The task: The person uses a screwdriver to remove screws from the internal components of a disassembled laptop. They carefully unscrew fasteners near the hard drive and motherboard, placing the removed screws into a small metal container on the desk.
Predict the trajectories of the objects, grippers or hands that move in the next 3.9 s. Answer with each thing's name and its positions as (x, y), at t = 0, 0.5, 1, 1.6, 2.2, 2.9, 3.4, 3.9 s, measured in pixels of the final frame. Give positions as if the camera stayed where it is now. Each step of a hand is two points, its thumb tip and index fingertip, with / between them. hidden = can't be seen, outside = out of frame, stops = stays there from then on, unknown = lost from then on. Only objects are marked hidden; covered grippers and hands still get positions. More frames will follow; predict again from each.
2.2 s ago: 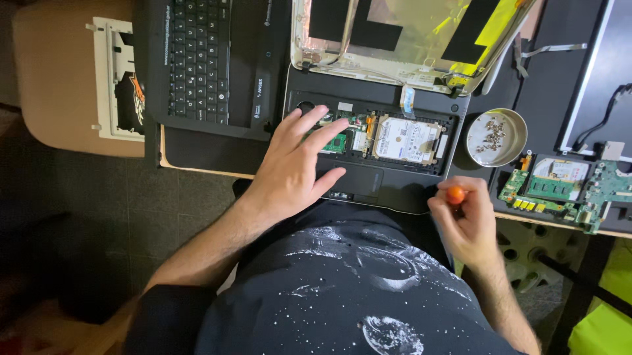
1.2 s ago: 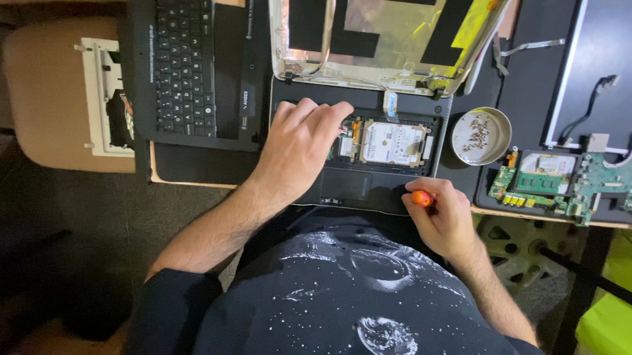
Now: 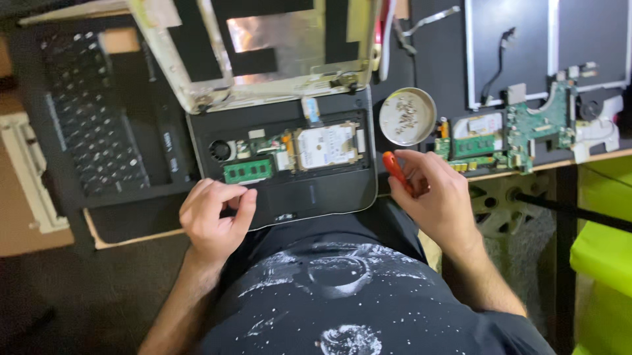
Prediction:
orange-handled screwdriver: (395, 169) (447, 164) (429, 144) (436, 144) (447, 139) (442, 140) (437, 141) (434, 141)
left hand: (254, 186)/(246, 191) (261, 179)/(243, 201) (269, 172)/(251, 195) stops
right hand: (394, 181)/(397, 157) (435, 164)/(447, 155) (413, 138)/(430, 137) (422, 136)/(439, 137) (436, 135)/(453, 130) (431, 135)/(449, 129) (426, 138)/(443, 131) (425, 137)/(442, 131)

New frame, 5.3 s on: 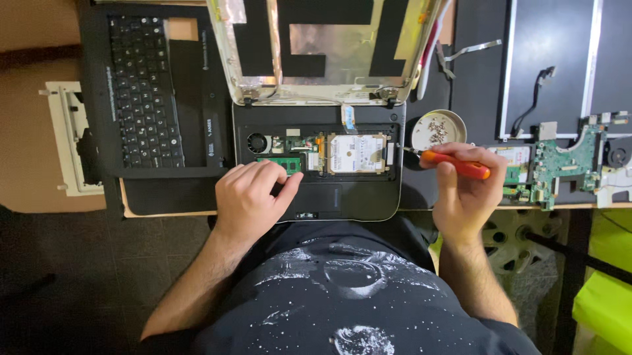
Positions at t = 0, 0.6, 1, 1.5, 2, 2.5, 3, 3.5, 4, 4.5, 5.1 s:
orange-handled screwdriver: (450, 163) (380, 174) (377, 176) (379, 179) (379, 179) (370, 166) (356, 160) (346, 160) (252, 162) (254, 163) (249, 166)
left hand: (299, 172)/(278, 186) (326, 175)/(321, 165) (323, 170)/(324, 170) (321, 170)/(323, 172) (322, 170)/(323, 172) (322, 168)/(323, 170) (316, 167)/(314, 167) (245, 167)/(248, 168) (237, 217)/(235, 215) (242, 218)/(236, 212) (245, 214)/(238, 209)
right hand: (444, 161)/(462, 155) (374, 174)/(388, 168) (371, 178)/(383, 171) (375, 179)/(387, 173) (373, 180)/(385, 173) (355, 170)/(389, 147) (342, 171)/(380, 150) (335, 174)/(369, 147) (242, 176)/(248, 151) (247, 174)/(251, 152) (241, 174)/(243, 155)

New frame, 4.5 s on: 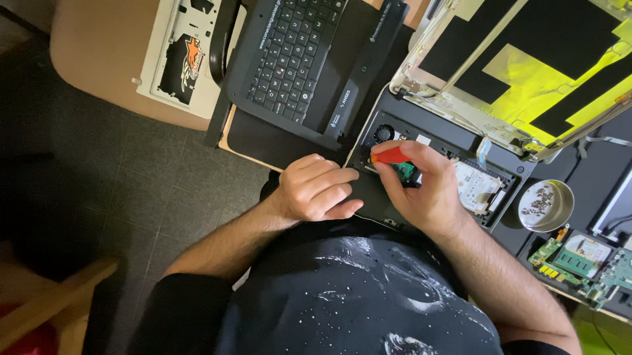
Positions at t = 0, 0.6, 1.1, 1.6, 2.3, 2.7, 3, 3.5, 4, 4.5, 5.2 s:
orange-handled screwdriver: (390, 156) (385, 157) (385, 161) (390, 159) (393, 159) (389, 163) (389, 162) (386, 163) (385, 162) (385, 156) (377, 168)
left hand: (364, 204)/(347, 193) (367, 202)/(350, 192) (369, 201)/(347, 192) (367, 201)/(346, 192) (366, 192)/(341, 194) (360, 167)/(347, 177) (355, 154)/(353, 155) (352, 153)/(355, 156) (352, 153)/(354, 156) (353, 153)/(354, 156) (385, 172)/(368, 161)
right hand: (371, 161)/(399, 146) (368, 159)/(391, 145) (370, 165)/(393, 146) (373, 163)/(400, 144) (376, 163)/(382, 156) (374, 167)/(394, 152) (376, 165)/(382, 155) (371, 166)/(395, 150) (374, 166)/(392, 151) (372, 159)/(400, 141) (375, 170)/(381, 161)

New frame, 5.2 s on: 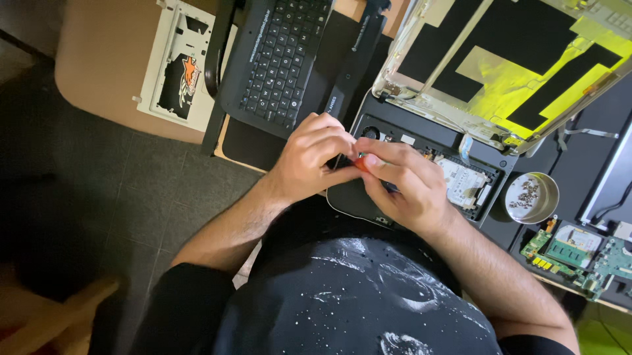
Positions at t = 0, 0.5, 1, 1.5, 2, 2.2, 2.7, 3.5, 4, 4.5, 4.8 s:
left hand: (370, 168)/(353, 159) (366, 173)/(356, 161) (358, 183)/(347, 152) (342, 173)/(332, 168) (340, 172)/(331, 168) (341, 175)/(332, 169) (339, 174)/(330, 168) (339, 172)/(331, 168) stops
right hand: (360, 167)/(363, 157) (359, 165)/(346, 152) (366, 175)/(355, 163) (377, 174)/(356, 165) (359, 167)/(370, 169) (369, 158)/(379, 170) (348, 172)/(397, 178) (380, 156)/(383, 172) (379, 155)/(372, 171) (369, 157)/(373, 171) (370, 165)/(369, 180)

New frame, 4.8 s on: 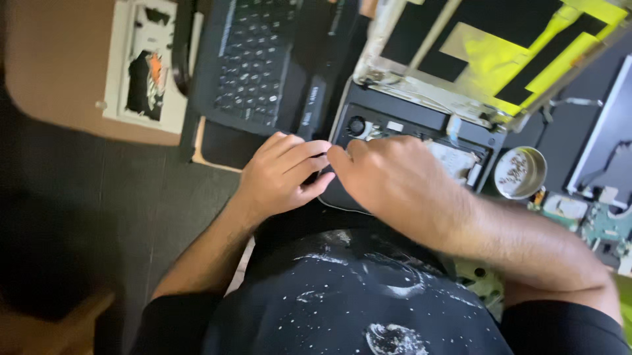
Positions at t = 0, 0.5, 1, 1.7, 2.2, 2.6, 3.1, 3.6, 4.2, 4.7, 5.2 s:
orange-handled screwdriver: hidden (438, 220) (460, 226) (531, 226) (544, 195) (545, 204) (464, 179) (462, 180) (467, 181) (436, 182) (425, 184)
left hand: (331, 164)/(324, 162) (362, 150)/(356, 144) (380, 156)/(365, 144) (389, 162)/(376, 131) (388, 164)/(377, 136) (390, 163)/(379, 137) (413, 169)/(414, 157) (418, 165)/(413, 165) (405, 170)/(404, 157) (364, 173)/(362, 174) (363, 171)/(361, 173)
right hand: (361, 159)/(361, 175) (418, 219)/(422, 213) (444, 230)/(444, 221) (521, 216)/(517, 215) (535, 180)/(544, 186) (537, 195)/(542, 197) (460, 178)/(461, 174) (457, 177)/(460, 173) (466, 179)/(466, 175) (408, 177)/(410, 172) (400, 180)/(408, 174)

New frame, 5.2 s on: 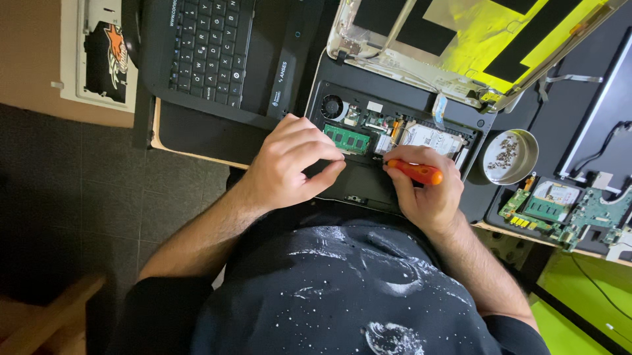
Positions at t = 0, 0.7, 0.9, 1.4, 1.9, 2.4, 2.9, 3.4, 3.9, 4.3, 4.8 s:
left hand: (345, 158)/(342, 160) (347, 159)/(342, 161) (347, 158)/(343, 162) (347, 159)/(342, 161) (371, 191)/(367, 172) (355, 189)/(348, 172) (358, 184)/(341, 171) stops
right hand: (386, 167)/(396, 161) (389, 155)/(407, 153) (396, 153)/(409, 151) (394, 157)/(411, 154) (392, 155)/(410, 151) (399, 157)/(417, 153) (392, 157)/(410, 152) (393, 156)/(410, 151) (394, 156)/(412, 153) (386, 158)/(404, 157) (399, 158)/(396, 155)

